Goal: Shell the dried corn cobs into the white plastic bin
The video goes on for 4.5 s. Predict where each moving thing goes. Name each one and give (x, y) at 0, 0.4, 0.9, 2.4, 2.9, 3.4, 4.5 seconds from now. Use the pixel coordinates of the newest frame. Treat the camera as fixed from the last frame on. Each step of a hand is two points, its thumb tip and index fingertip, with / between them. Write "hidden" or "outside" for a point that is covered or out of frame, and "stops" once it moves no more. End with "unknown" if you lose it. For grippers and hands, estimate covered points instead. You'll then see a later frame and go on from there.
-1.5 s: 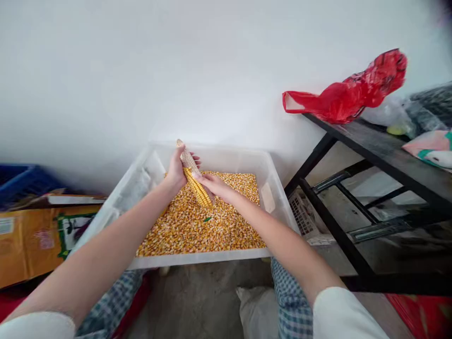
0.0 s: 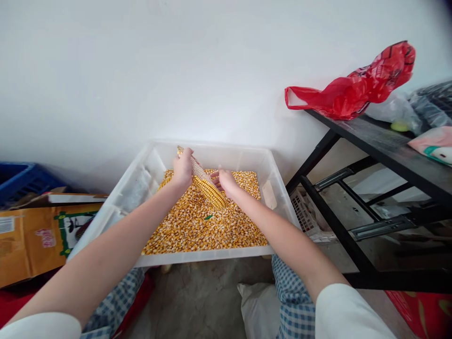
partly shelled corn cob: (203, 181) (198, 179) (200, 177) (187, 175) (182, 176) (184, 177) (179, 167)
left hand: (191, 151)/(191, 157) (188, 150)/(188, 155) (189, 147)/(185, 153) (171, 147)/(167, 152) (165, 149)/(161, 153) (168, 150)/(165, 154) (161, 134)/(157, 143)
right hand: (220, 166)/(208, 177) (199, 176)/(200, 186) (208, 165)/(203, 181) (194, 173)/(201, 187) (200, 178)/(199, 186) (195, 178)/(198, 192) (204, 172)/(201, 183)

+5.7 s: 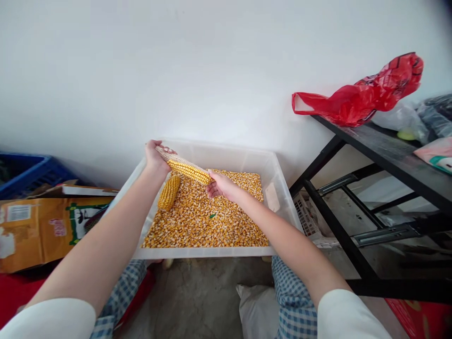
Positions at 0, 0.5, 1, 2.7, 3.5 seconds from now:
right hand: (210, 170)/(205, 180) (211, 169)/(206, 179) (217, 161)/(209, 173) (219, 166)/(220, 159) (218, 165)/(216, 164)

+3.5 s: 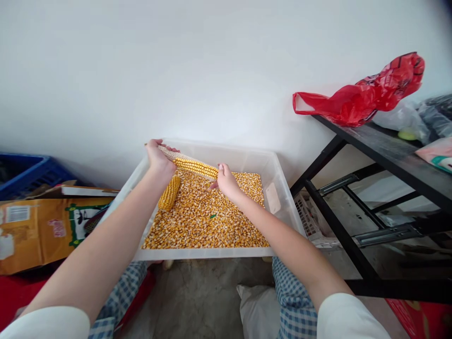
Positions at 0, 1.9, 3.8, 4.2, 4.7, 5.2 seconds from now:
partly shelled corn cob: (186, 163) (184, 162) (178, 156) (182, 158) stops
right hand: (219, 165)/(216, 165) (214, 177)/(207, 174) (209, 175)/(207, 175) (209, 184)/(205, 178) (211, 176)/(206, 175) (213, 175)/(205, 174)

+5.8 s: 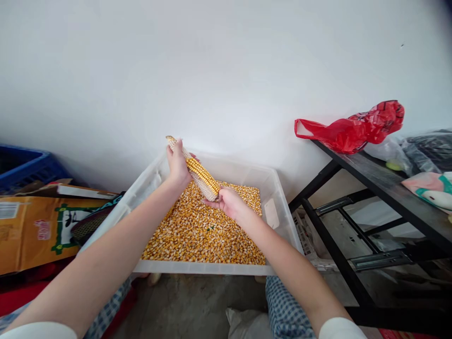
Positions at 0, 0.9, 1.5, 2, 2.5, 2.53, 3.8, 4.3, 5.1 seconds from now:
left hand: (178, 139)/(178, 142) (177, 141)/(176, 144) (180, 142)/(178, 144) (183, 142)/(181, 144) (180, 141)/(179, 144) (181, 142)/(179, 144) (189, 143)/(187, 145) (183, 140)/(190, 147) (193, 143)/(200, 150)
right hand: (216, 195)/(210, 187) (217, 193)/(212, 187) (215, 196)/(211, 187) (215, 195)/(211, 190) (217, 191)/(212, 187) (217, 192)/(211, 188) (214, 198)/(212, 189) (210, 191)/(204, 188) (202, 198)/(202, 190)

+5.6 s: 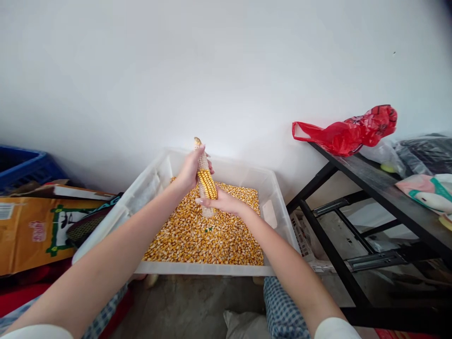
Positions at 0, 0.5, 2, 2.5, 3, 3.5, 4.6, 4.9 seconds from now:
partly shelled corn cob: (205, 179) (201, 187) (208, 191) (207, 191) (207, 193) (207, 193) (201, 187) (202, 189)
left hand: (201, 145)/(204, 153) (196, 147)/(190, 157) (205, 153)/(201, 164) (208, 155)/(204, 166) (203, 153)/(200, 163) (203, 153)/(198, 162) (192, 149)/(186, 157) (191, 149)/(184, 158)
right hand: (200, 203)/(199, 187) (199, 204)/(198, 195) (199, 196)/(201, 191) (203, 190)/(199, 189) (204, 195)/(201, 191) (203, 197)/(199, 187) (201, 210)/(201, 181) (213, 203)/(201, 184)

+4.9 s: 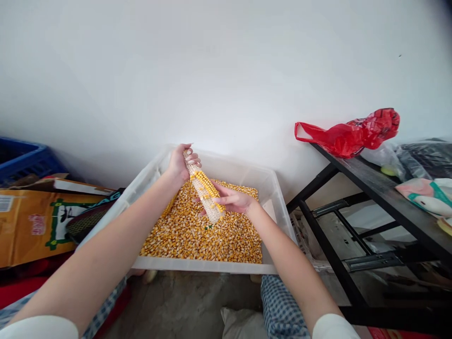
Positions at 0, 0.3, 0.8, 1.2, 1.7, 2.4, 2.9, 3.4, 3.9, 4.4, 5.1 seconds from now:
left hand: (193, 147)/(186, 155) (191, 143)/(183, 152) (193, 144)/(185, 153) (192, 143)/(185, 153) (197, 149)/(191, 157) (198, 149)/(192, 158) (199, 149)/(194, 158) (196, 150)/(193, 157) (196, 150)/(193, 158) (197, 149)/(193, 157) (203, 152)/(199, 161)
right hand: (215, 200)/(202, 182) (206, 209)/(201, 176) (205, 200)/(203, 178) (199, 204)/(201, 183) (201, 201)/(200, 192) (200, 205)/(200, 190) (198, 200)/(200, 191) (200, 192)/(200, 190) (203, 187)/(203, 191) (201, 189)/(202, 188) (199, 192)/(201, 191)

